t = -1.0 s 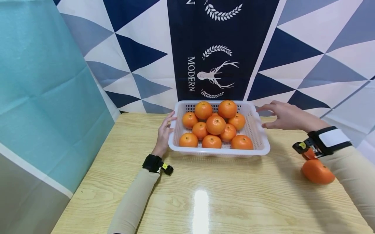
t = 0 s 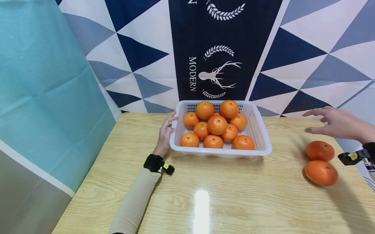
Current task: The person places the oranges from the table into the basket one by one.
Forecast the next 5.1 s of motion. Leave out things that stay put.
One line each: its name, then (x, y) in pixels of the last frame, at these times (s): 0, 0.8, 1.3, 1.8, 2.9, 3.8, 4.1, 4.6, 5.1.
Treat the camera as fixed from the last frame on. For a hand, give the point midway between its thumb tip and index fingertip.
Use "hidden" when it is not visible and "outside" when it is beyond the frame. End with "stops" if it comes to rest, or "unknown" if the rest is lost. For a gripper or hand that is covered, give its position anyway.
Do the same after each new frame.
orange: (320, 151) (320, 151) (320, 151) (319, 152) hidden (323, 134) (315, 131) (293, 120) (272, 116)
right hand: (313, 124) (312, 141) (313, 148) (314, 153) unknown

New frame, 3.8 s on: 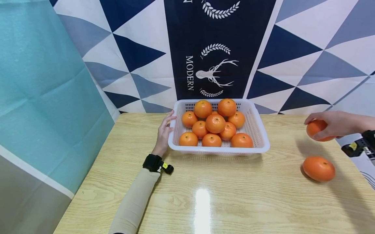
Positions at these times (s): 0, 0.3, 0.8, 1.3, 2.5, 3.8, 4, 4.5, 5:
orange: (319, 130) (312, 127) (290, 116) (269, 113) (246, 116) (240, 123) (241, 123) (241, 123) (244, 123)
right hand: (317, 132) (310, 128) (290, 118) (269, 114) (246, 118) (240, 126) (240, 126) (241, 125) (246, 118)

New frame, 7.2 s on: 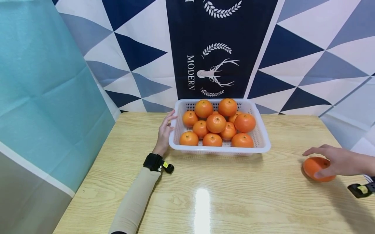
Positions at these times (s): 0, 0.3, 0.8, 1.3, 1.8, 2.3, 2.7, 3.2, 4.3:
orange: (319, 169) (319, 169) (319, 168) (320, 162) (319, 140) (288, 127) (261, 124) (239, 125) (227, 137)
right hand: (318, 165) (318, 166) (318, 167) (320, 161) (317, 141) (288, 129) (262, 127) (241, 129) (228, 141)

